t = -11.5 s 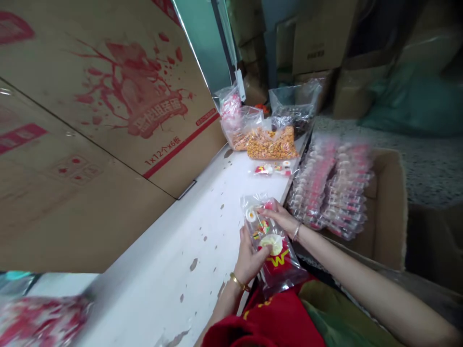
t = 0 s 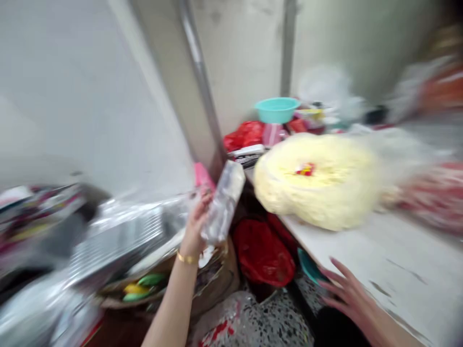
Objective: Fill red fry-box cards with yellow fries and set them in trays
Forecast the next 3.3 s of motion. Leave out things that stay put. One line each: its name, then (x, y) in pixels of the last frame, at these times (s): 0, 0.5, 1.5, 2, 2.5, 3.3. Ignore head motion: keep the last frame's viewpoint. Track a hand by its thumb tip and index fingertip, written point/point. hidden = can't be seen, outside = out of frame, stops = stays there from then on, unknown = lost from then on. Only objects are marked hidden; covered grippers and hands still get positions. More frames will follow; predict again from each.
small stack of clear trays: (224, 201) outside hidden hidden outside outside
left hand: (216, 211)/(215, 198) outside unknown

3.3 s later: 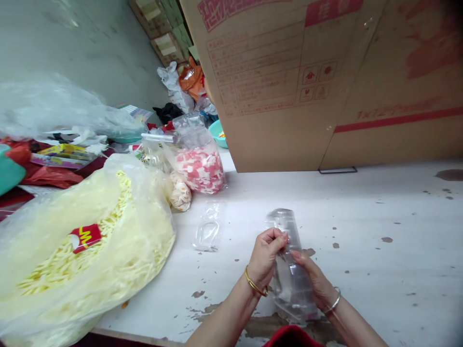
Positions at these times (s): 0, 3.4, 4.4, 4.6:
small stack of clear trays: (291, 265) (439, 301) outside outside
clear plastic tray: hidden (321, 239) (323, 221) (323, 221)
clear plastic tray: hidden hidden (404, 234) (371, 229)
left hand: (288, 235)/(282, 246) (310, 208)/(302, 211) (379, 206)/(365, 212) (350, 204)/(336, 204)
right hand: (293, 252)/(283, 249) (440, 290)/(406, 275) outside/(458, 270) outside

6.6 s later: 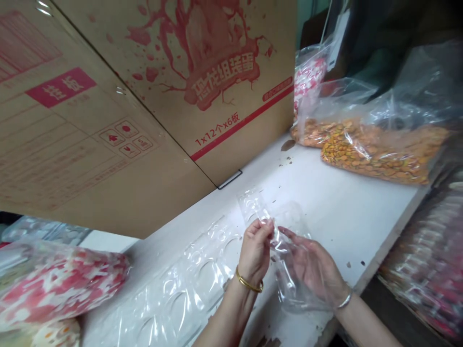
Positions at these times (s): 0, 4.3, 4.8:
clear plastic tray: (286, 260) hidden (272, 189)

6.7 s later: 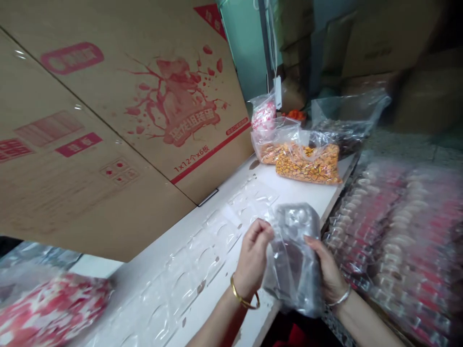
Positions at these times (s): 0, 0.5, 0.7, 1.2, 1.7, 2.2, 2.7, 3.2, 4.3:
thick stack of clear trays: (295, 258) (305, 252) (309, 250) (317, 245) (314, 279) (416, 276) (328, 285) (313, 323) (294, 331)
clear plastic tray: (282, 258) (263, 187) (264, 186) (265, 182) stops
clear plastic tray: hidden hidden hidden hidden (307, 275) (291, 214) (300, 203) stops
clear plastic tray: hidden hidden hidden hidden hidden hidden hidden (308, 318) (283, 235)
left hand: (270, 231)/(269, 239) (262, 172)/(263, 172) (259, 176)/(257, 177) (278, 187)/(275, 181) (318, 243)/(307, 250) (275, 196)/(273, 202) (308, 240)/(310, 242) (312, 274)/(300, 282) (296, 306)/(285, 310)

